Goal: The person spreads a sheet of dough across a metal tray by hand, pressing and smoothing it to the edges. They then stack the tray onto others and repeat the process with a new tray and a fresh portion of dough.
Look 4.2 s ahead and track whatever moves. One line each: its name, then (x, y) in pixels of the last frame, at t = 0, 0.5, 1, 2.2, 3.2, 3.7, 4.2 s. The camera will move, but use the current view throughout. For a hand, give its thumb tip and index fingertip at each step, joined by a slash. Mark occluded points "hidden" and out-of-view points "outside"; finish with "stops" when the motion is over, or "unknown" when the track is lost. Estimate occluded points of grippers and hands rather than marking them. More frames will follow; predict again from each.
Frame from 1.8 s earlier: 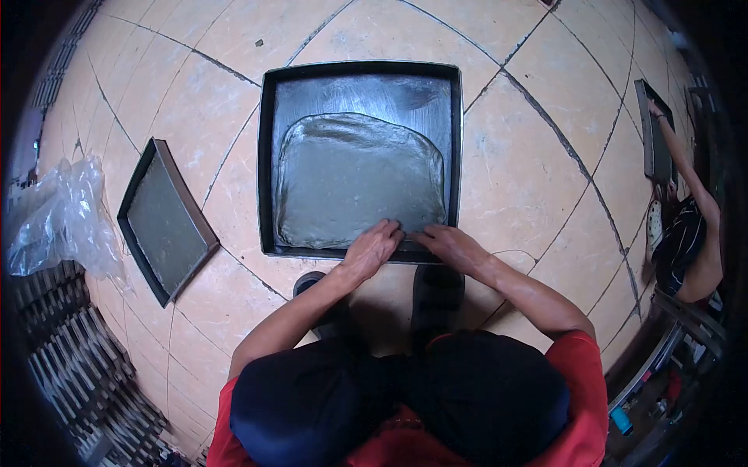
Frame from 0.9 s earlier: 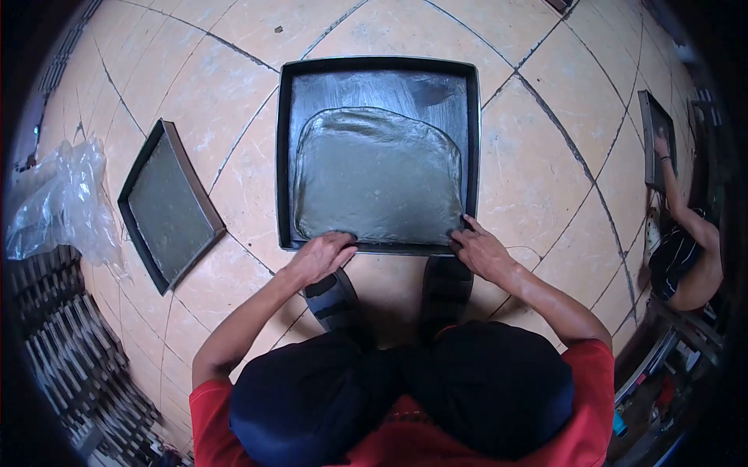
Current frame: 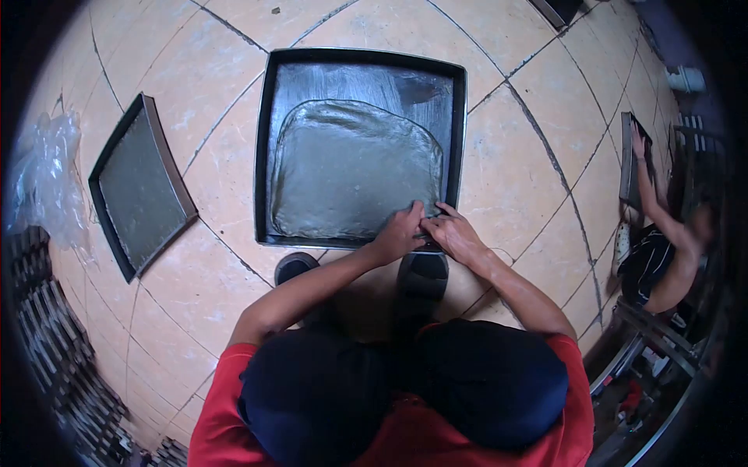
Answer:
square dark metal tray: (360, 149) (360, 149) (360, 149) (360, 149) (367, 129) (344, 150) (341, 155)
grey-green dough sheet: (356, 170) (356, 170) (358, 171) (360, 172) (377, 154) (371, 151) (371, 153)
left hand: (427, 240)/(425, 218) (418, 227)/(419, 208) (419, 228)/(419, 210) (414, 256)/(417, 232) (302, 174)/(296, 169) (361, 249)/(357, 243) (369, 243)/(373, 234)
right hand: (434, 233)/(426, 226) (431, 236)/(434, 228) (437, 234)/(439, 231) (430, 265)/(447, 252) (456, 190)/(446, 184) (404, 255)/(398, 244) (386, 238)/(387, 229)

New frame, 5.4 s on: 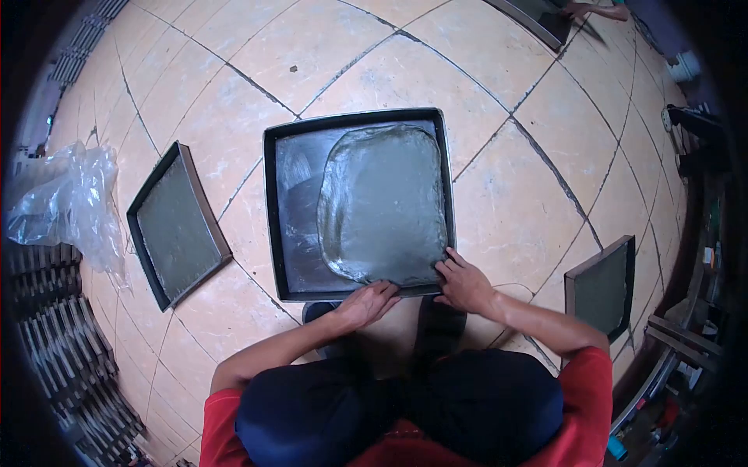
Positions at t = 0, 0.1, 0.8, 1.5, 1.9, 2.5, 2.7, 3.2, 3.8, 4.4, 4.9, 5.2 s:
square dark metal tray: (360, 204) (360, 204) (382, 140) (389, 203) (389, 203) (389, 203) (389, 203) (389, 203) (379, 195) (367, 190) (375, 198) (375, 198)
grey-green dough sheet: (383, 205) (382, 205) (394, 118) (367, 202) (367, 201) (364, 205) (365, 204) (362, 202) (357, 192) (365, 166) (370, 175) (369, 172)
left hand: (398, 301)/(396, 289) (391, 298)/(387, 288) (303, 207)/(293, 191) (365, 292)/(363, 285) (362, 282)/(364, 274) (334, 287)/(337, 279) (331, 287)/(338, 278) (319, 307)/(317, 291) (295, 282)/(300, 271) (356, 289)/(353, 275) (370, 157)/(364, 125) (354, 160)/(338, 124)
right hand: (438, 303)/(445, 282) (418, 302)/(425, 281) (505, 165)/(508, 145) (409, 287)/(408, 277) (381, 280)/(377, 272) (370, 287)/(354, 283) (370, 287)/(356, 285) (349, 290)/(328, 286) (341, 250)/(325, 239) (403, 276)/(409, 273) (373, 158)/(382, 124) (392, 147)/(412, 114)

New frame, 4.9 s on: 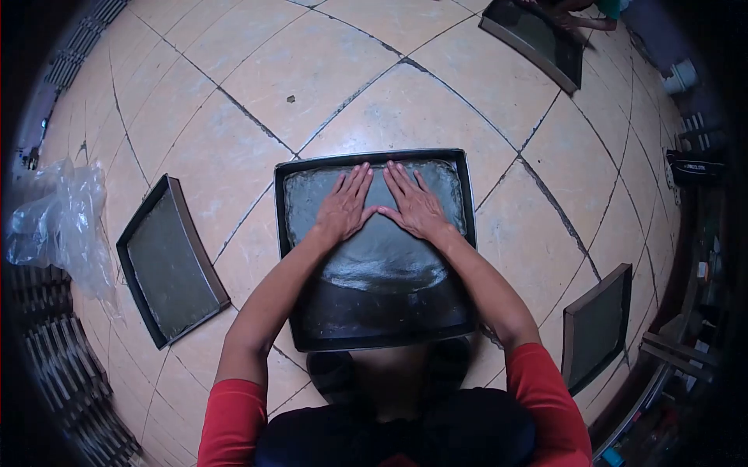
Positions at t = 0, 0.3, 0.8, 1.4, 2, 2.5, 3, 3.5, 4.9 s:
grey-green dough sheet: (376, 225) (376, 223) (379, 221) (378, 225) (377, 226) (373, 247) (374, 246) (375, 244) (371, 252)
left hand: (376, 205)/(370, 171) (359, 209)/(342, 169) (336, 200)/(299, 175) (346, 291)/(344, 278) (338, 272)/(351, 246) (313, 335)/(329, 317) (323, 353)/(326, 342) (321, 360)/(325, 342) (374, 342)/(372, 336)
right hand: (380, 207)/(389, 169) (400, 197)/(422, 159) (419, 175)/(448, 149) (366, 297)/(370, 286) (363, 295)/(358, 275) (380, 331)/(359, 320) (375, 338)/(357, 338) (342, 337)/(321, 334) (407, 336)/(391, 333)

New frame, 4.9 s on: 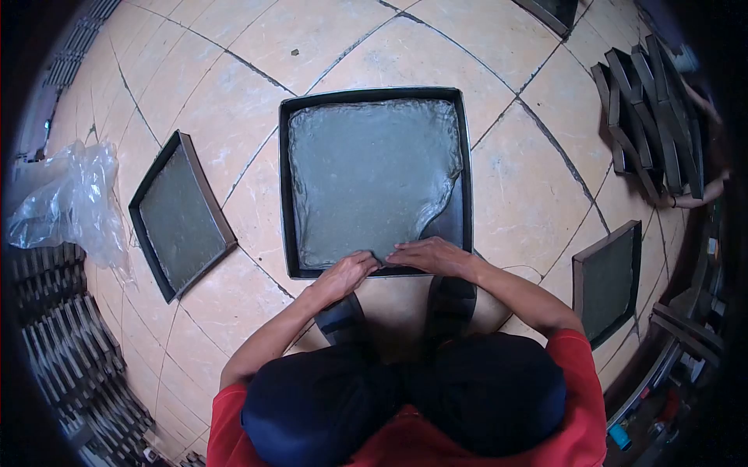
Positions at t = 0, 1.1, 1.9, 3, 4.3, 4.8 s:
left hand: (375, 272)/(374, 266) (436, 213)/(426, 204) (430, 260)/(435, 252) (396, 272)/(396, 266) (397, 267)/(395, 257) (410, 271)/(415, 262)
right hand: (409, 267)/(393, 262) (449, 207)/(441, 198) (459, 252)/(444, 240) (415, 277)/(419, 266) (417, 266)/(414, 256) (437, 266)/(430, 260)

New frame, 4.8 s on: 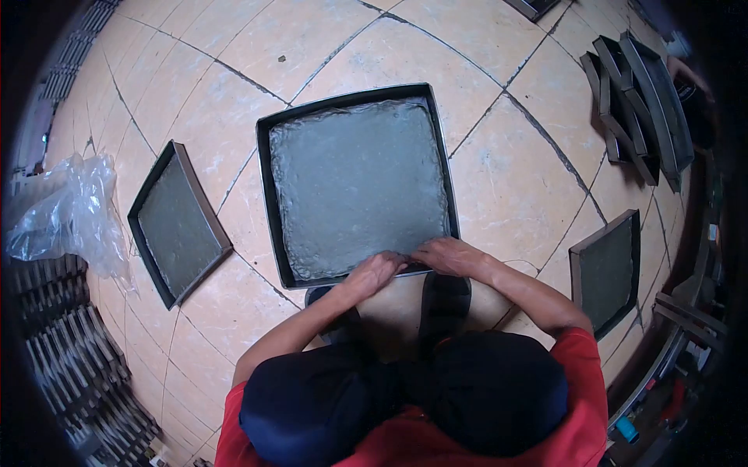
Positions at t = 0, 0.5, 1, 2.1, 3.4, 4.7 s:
left hand: (402, 269)/(406, 260) (428, 256)/(422, 248) (423, 275)/(425, 262) (356, 142)/(347, 110) (318, 148)/(288, 125) (323, 220)/(291, 196)
right hand: (429, 263)/(421, 258) (438, 253)/(438, 249) (452, 280)/(469, 261) (352, 140)/(359, 103) (379, 126)/(408, 99) (400, 231)/(423, 184)

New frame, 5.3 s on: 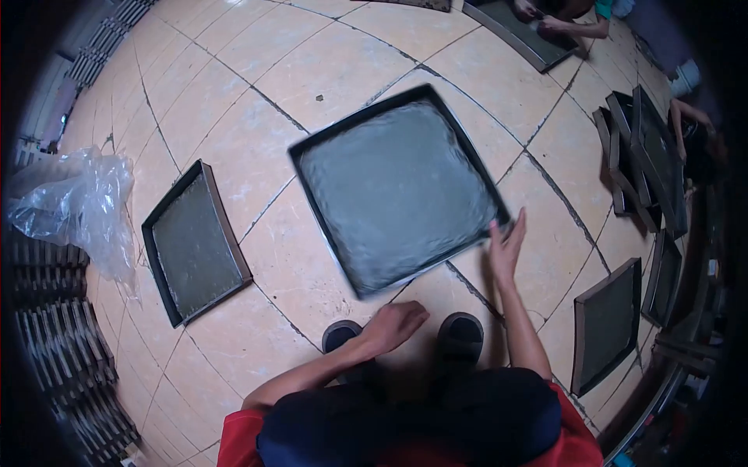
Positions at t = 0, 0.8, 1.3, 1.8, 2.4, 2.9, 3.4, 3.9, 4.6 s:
square dark metal tray: (397, 189) (389, 224) (389, 224) (389, 224) (379, 220) stops
grey-green dough sheet: (397, 193) (389, 224) (389, 224) (389, 224) (379, 220) (381, 220) (375, 224) stops
left hand: (422, 319)/(420, 310) (391, 187)/(380, 156) (369, 193)/(347, 161) (351, 192)/(317, 165) (413, 168)/(385, 143) (440, 212)/(429, 173) (402, 219)/(392, 181) (390, 210)/(372, 174) (376, 243)/(363, 202)
right hand: (493, 223)/(523, 210) (395, 185)/(401, 150) (408, 171)/(425, 141) (414, 170)/(437, 141) (465, 221)/(451, 206) (432, 276)/(425, 275) (398, 151)/(390, 145) (366, 155)/(351, 146) (346, 165)/(334, 159)

